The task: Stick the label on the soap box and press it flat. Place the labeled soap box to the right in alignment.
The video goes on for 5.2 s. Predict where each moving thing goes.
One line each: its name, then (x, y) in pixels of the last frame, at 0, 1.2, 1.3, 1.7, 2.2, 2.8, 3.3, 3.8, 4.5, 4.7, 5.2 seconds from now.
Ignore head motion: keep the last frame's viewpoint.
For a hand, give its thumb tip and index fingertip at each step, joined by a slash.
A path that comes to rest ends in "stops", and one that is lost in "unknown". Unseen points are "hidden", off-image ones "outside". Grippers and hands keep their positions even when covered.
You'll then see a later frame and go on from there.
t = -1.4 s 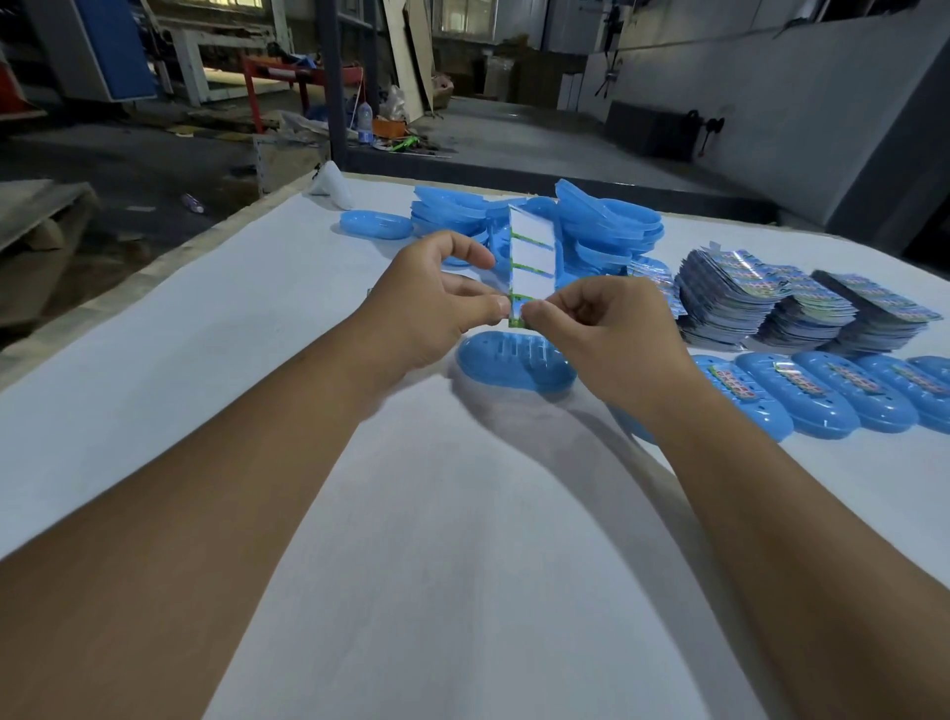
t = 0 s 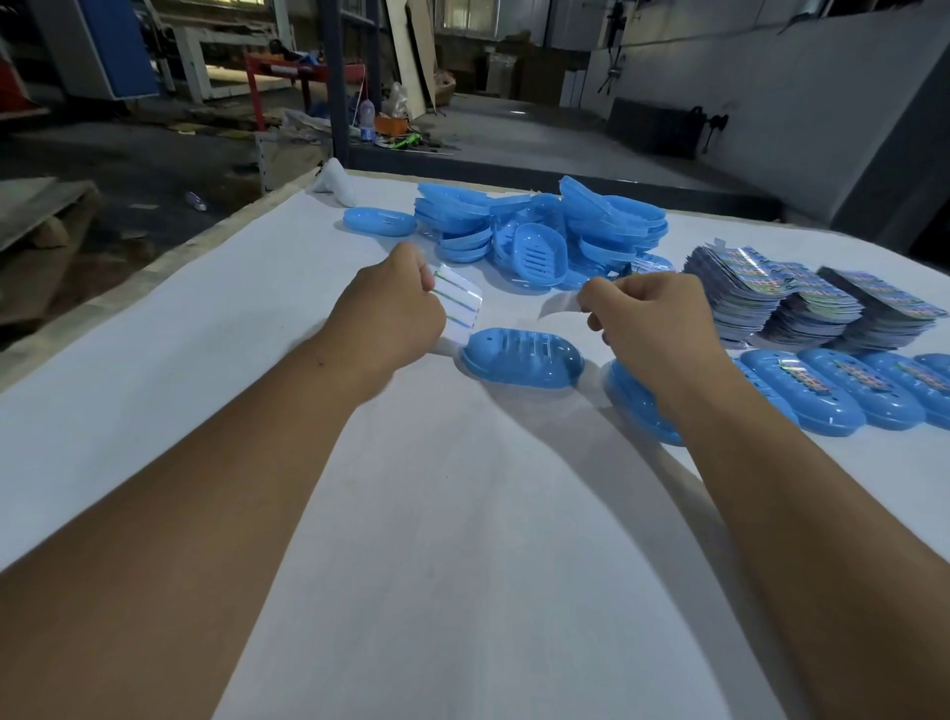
white sticker backing sheet with green lines: (454, 301) (388, 314) stops
small colorful label: (564, 303) (536, 316) (536, 315) (533, 305) (533, 307) (524, 335) (523, 341) (525, 342) hidden hidden hidden
blue oval soap box: (522, 358) (522, 358) (522, 358) (522, 358) (522, 358) (522, 358) (523, 363) (524, 363) (525, 364) (527, 358) (595, 406)
left hand: (415, 298)/(426, 284) (542, 307)/(539, 320) (541, 308)/(539, 319) (542, 296)/(529, 310) (520, 299)/(532, 297) (520, 323)/(501, 345) (513, 331)/(492, 353) (512, 332)/(490, 348) (528, 317)/(490, 304) (518, 310)/(492, 303) (509, 305)/(480, 319)
right hand: (592, 289)/(593, 317) (548, 305)/(555, 332) (548, 304)/(559, 332) (540, 287)/(536, 323) (559, 298)/(575, 325) (532, 324)/(562, 356) (530, 332)/(555, 358) (531, 336)/(557, 362) (532, 330)/(538, 309) (505, 368)/(500, 312) (519, 380)/(562, 350)

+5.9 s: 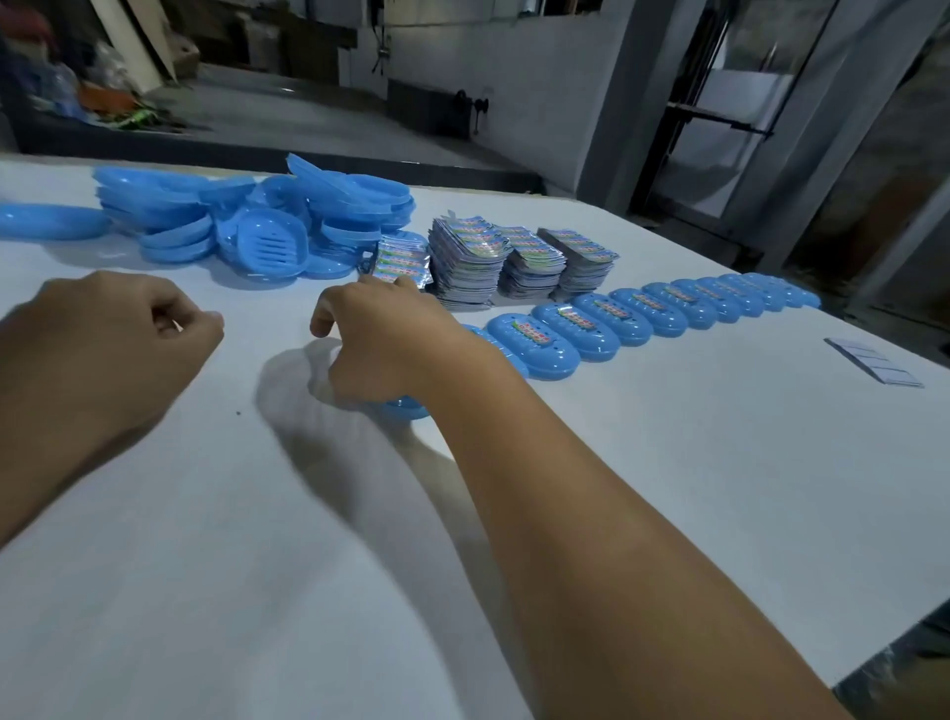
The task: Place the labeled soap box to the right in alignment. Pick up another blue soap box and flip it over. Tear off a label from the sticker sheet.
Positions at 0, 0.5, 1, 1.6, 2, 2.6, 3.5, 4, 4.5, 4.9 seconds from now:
blue oval soap box: (411, 389) hidden hidden (339, 391) stops
blue oval soap box: (270, 243) (270, 243) (269, 241) (257, 237) (225, 286) (245, 361) (249, 356) (232, 360) stops
sticker sheet with colorful labels: (398, 257) (398, 257) (398, 257) (398, 257) (398, 257) (398, 257) (392, 255) (207, 278) (247, 327) (259, 331)
left hand: (202, 317)/(176, 331) (212, 318)/(198, 338) (251, 266)/(265, 248) (229, 222)/(227, 228) (121, 257)/(162, 267) (247, 382)/(244, 328) (263, 375)/(247, 323) (140, 235)/(201, 299) (218, 285)/(228, 313) (188, 267)/(203, 302)
right hand: (338, 367)/(328, 331) (280, 354)/(279, 335) (277, 354)/(275, 344) (287, 321)/(285, 288) (235, 337)/(259, 252) (230, 397)/(271, 331) (433, 289)/(409, 295) (254, 277)/(240, 292) (269, 269)/(299, 263) (274, 273)/(301, 268)

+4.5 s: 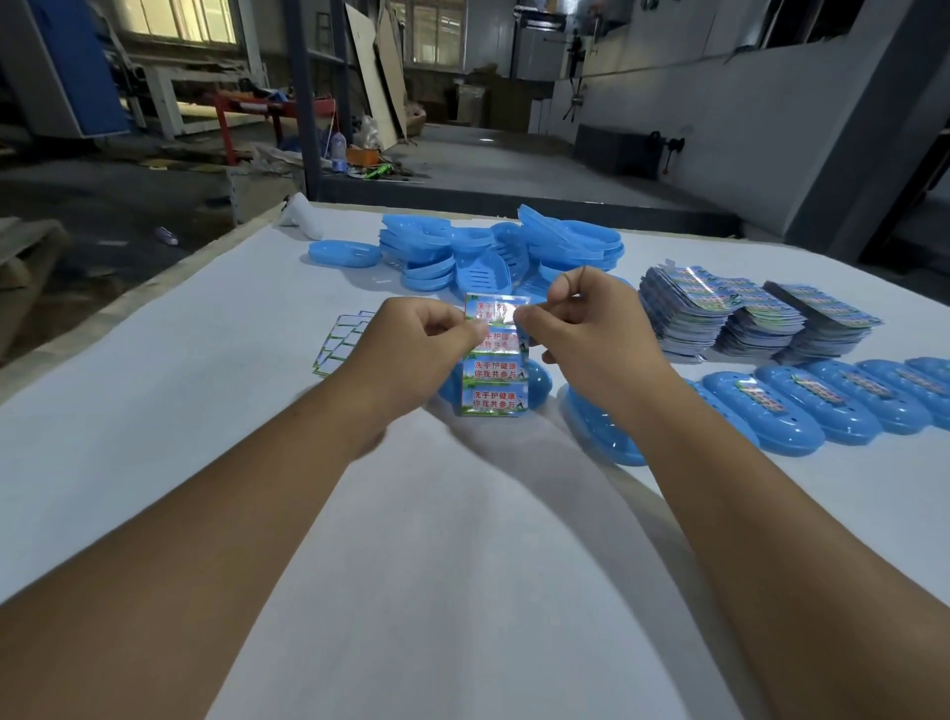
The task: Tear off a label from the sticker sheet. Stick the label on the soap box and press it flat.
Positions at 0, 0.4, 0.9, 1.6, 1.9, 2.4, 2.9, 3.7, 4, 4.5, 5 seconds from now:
sticker sheet with colorful labels: (494, 355) (502, 359) (509, 371) (513, 376) (512, 370) (438, 378) (391, 381) hidden hidden (408, 406) (408, 406)
small colorful label: (496, 310) (499, 317) (502, 327) (502, 331) (501, 325) (526, 334) (511, 336) (504, 343) (501, 340) (497, 328) (494, 354)
small colorful label: (496, 340) (500, 346) (505, 355) (507, 353) (508, 353) (445, 362) (399, 372) hidden hidden hidden hidden
left hand: (481, 318)/(484, 342) (462, 302)/(468, 331) (480, 314)/(487, 331) (486, 313)/(494, 324) (477, 312)/(480, 332) (418, 318)/(411, 338) (366, 322)/(347, 325) (498, 332)/(501, 347) (498, 332)/(500, 348) (476, 306)/(468, 331) (485, 344)/(469, 364)
right hand: (521, 308)/(550, 306) (523, 312)/(549, 311) (499, 320)/(503, 338) (511, 325)/(505, 348) (512, 319)/(514, 349) (542, 326)/(537, 355) (531, 330)/(535, 359) (507, 339)/(527, 366) (507, 339)/(512, 360) (517, 324)/(527, 355) (504, 342)/(531, 369)

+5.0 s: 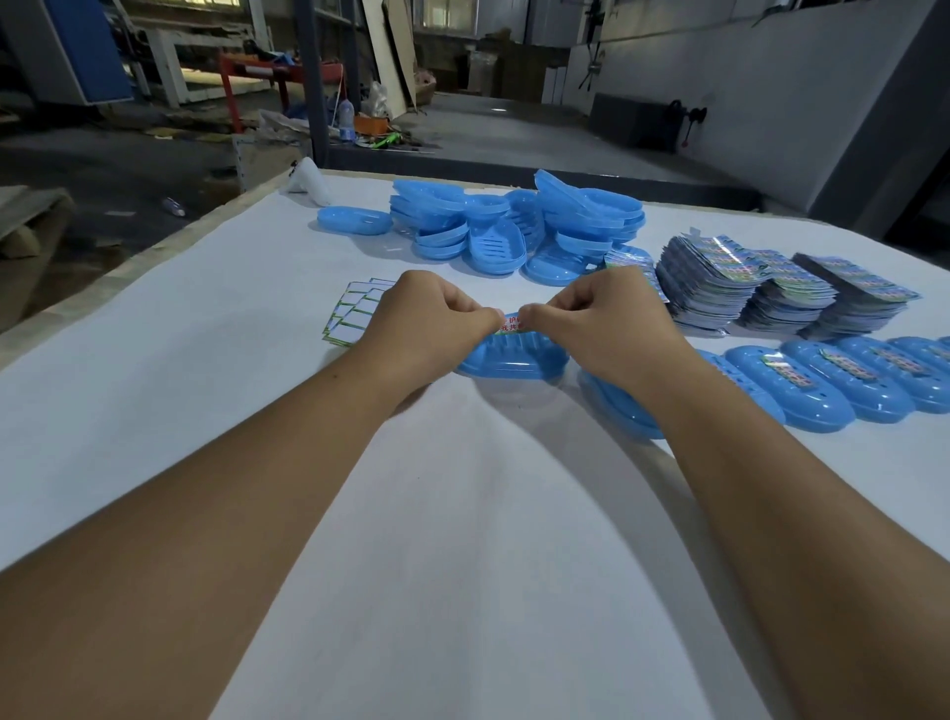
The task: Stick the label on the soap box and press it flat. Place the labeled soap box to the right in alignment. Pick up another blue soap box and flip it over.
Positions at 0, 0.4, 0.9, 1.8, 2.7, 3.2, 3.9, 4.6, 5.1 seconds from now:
blue oval soap box: (509, 353) (509, 354) (510, 354) (508, 356) (530, 391) (585, 397) (646, 398) (637, 404) (637, 404)
small colorful label: (511, 322) (508, 333) (509, 336) (511, 336) (529, 367) hidden hidden hidden hidden
left hand: (501, 312)/(485, 332) (493, 322)/(479, 342) (495, 327)/(482, 338) (508, 309)/(474, 313) (458, 281)/(435, 298) (461, 291)/(440, 309) (460, 293)/(441, 313) (421, 282)/(417, 292) (469, 270)/(492, 245)
right hand: (522, 310)/(549, 339) (517, 325)/(542, 347) (517, 326)/(540, 347) (513, 321)/(560, 337) (472, 376)/(532, 355) (533, 369)/(547, 333) (598, 354)/(581, 322) (550, 330)/(551, 309) (548, 320)/(549, 302)

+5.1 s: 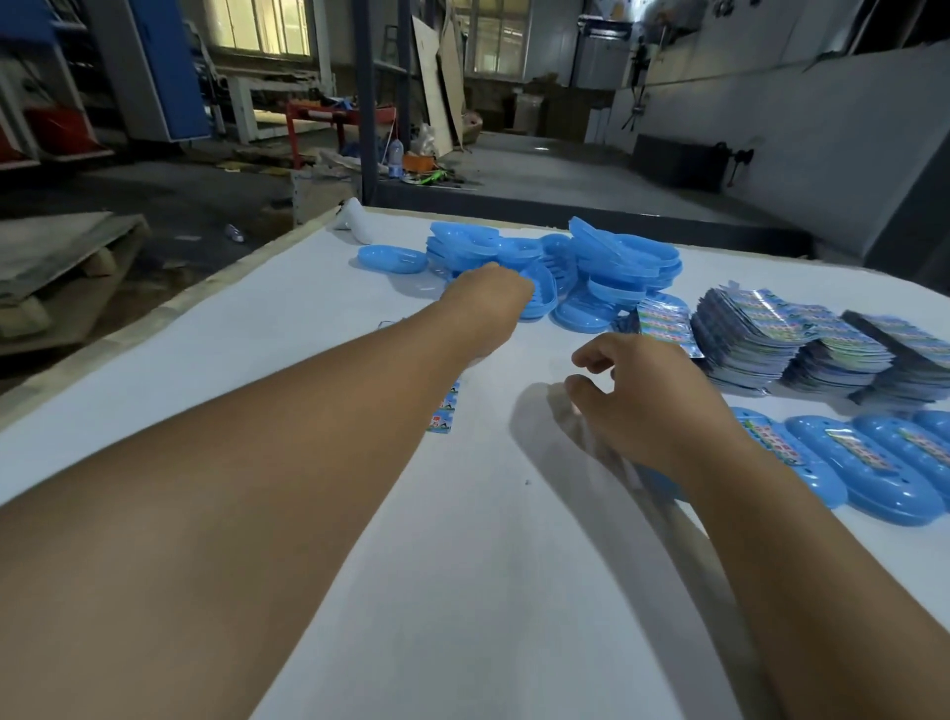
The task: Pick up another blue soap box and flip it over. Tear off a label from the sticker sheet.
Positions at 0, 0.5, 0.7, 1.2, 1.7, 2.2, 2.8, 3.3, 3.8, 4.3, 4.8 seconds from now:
sticker sheet with colorful labels: (442, 404) (442, 404) (442, 404) (442, 404) (442, 404) (424, 403) (514, 351) (534, 356) (541, 359) (533, 363) (469, 364)
blue oval soap box: (531, 290) (527, 281) (527, 249) (559, 337) (526, 401) stops
small colorful label: hidden (433, 384) (433, 384) (433, 384) (433, 384) (468, 363) (519, 333) (534, 337) (536, 341) (528, 345) (546, 341)
left hand: (497, 313)/(522, 289) (510, 286)/(518, 283) (516, 250)/(518, 244) (505, 335)/(511, 337) (441, 325)/(417, 329) (452, 402)/(411, 337) (521, 329)/(514, 329) (500, 327)/(501, 350) (516, 329)/(515, 348) (511, 329)/(507, 353) (441, 328)/(426, 354)
right hand: (573, 372)/(575, 352) (569, 367)/(571, 349) (570, 361)/(576, 329) (541, 359)/(571, 308) (517, 424)/(539, 359) (504, 417)/(533, 352) (537, 324)/(553, 300) (553, 321)/(569, 304) (537, 332)/(553, 351) (539, 329)/(539, 356) (570, 332)/(568, 358)

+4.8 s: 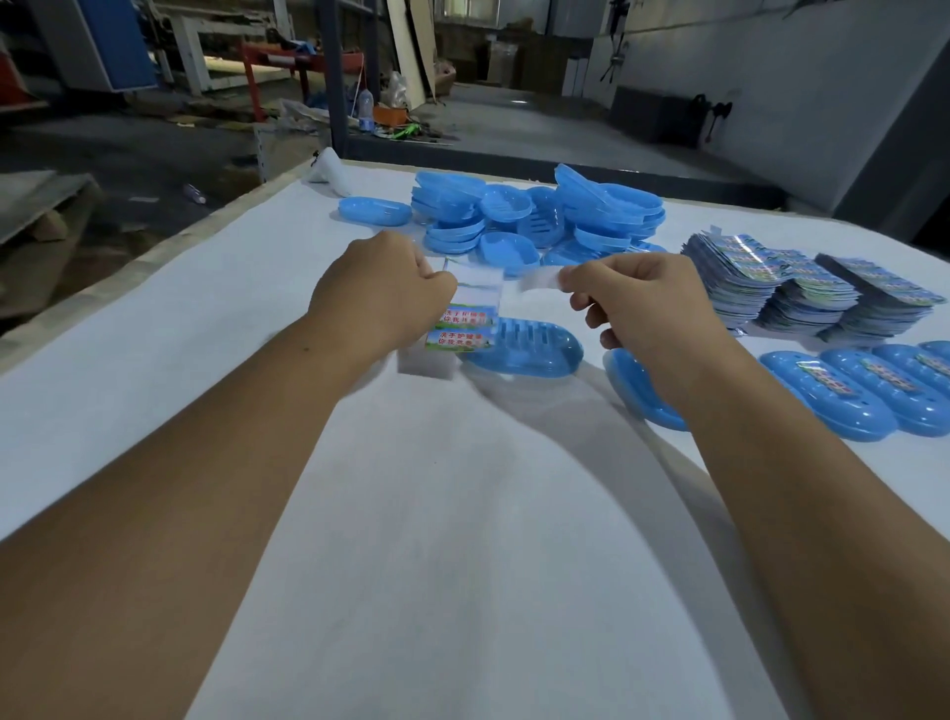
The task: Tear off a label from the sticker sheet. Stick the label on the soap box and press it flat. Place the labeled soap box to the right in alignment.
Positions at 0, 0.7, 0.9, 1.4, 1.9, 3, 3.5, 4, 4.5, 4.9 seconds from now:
sticker sheet with colorful labels: (465, 307) (416, 361) (416, 361) (416, 361) (416, 361) (416, 361) (416, 361) (416, 361) (416, 361) hidden
blue oval soap box: (522, 347) (522, 347) (522, 347) (522, 347) (522, 347) (523, 351) (523, 351) (525, 351) (514, 347) (546, 367)
small colorful label: (543, 278) (526, 298) (533, 302) (527, 303) (528, 293) (521, 331) (523, 332) (517, 332) (511, 332) (545, 346)
left hand: (435, 274)/(421, 301) (502, 279)/(496, 296) (537, 290)/(529, 306) (531, 289)/(525, 300) (512, 272)/(488, 303) (502, 317)/(487, 334) (514, 319)/(486, 339) (520, 313)/(486, 320) (473, 250)/(450, 279) (476, 263)/(454, 286)
right hand: (563, 273)/(561, 298) (545, 288)/(554, 311) (542, 294)/(554, 316) (527, 276)/(529, 307) (552, 279)/(573, 317) (533, 320)/(550, 343) (526, 322)/(555, 345) (527, 319)/(558, 333) (519, 335)/(517, 291) (505, 352)/(522, 322)

